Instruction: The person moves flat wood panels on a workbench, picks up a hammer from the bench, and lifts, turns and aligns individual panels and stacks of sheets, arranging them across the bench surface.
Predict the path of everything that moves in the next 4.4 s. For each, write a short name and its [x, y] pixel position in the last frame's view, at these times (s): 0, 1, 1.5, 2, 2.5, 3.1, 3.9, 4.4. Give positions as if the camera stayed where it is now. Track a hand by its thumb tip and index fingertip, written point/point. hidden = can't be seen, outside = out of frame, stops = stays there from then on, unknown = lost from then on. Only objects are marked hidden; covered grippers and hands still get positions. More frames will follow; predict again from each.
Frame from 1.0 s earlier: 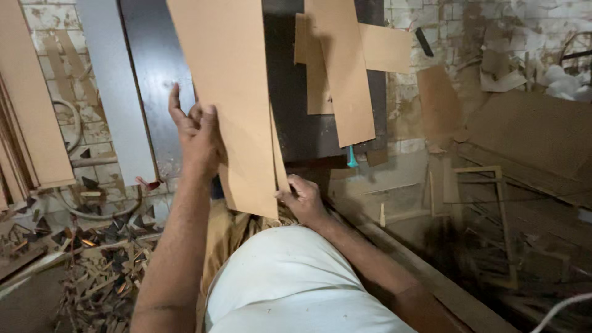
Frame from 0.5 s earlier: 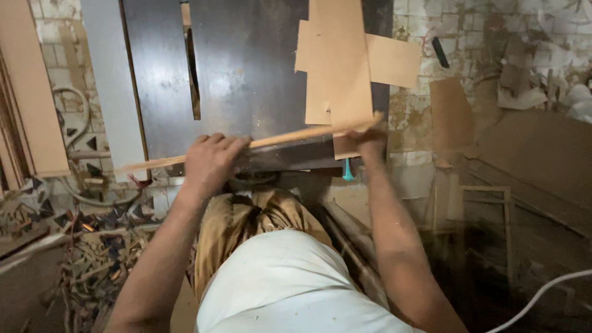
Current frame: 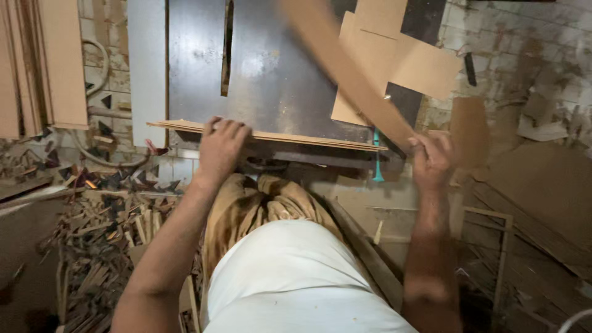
stack of thin wood sheets: [266, 136] [256, 128] [264, 130] [273, 136] [274, 136] [268, 134] [274, 99] [272, 91]
long tan wood panel: [340, 67] [279, 135] [391, 141] [422, 69] [403, 62] stops
left hand: [242, 139]/[247, 129] [197, 127]/[171, 102] [191, 125]/[172, 104] [179, 133]/[176, 121] [181, 131]/[170, 115] [166, 124]/[156, 102] [202, 131]/[191, 70] [187, 118]/[195, 63]
right hand: [410, 138]/[413, 134] [316, 140]/[315, 135] [439, 143]/[438, 145] [458, 86]/[461, 87] [379, 150]/[383, 128] [352, 139]/[355, 139] [351, 115]/[355, 102] [324, 110]/[344, 89]

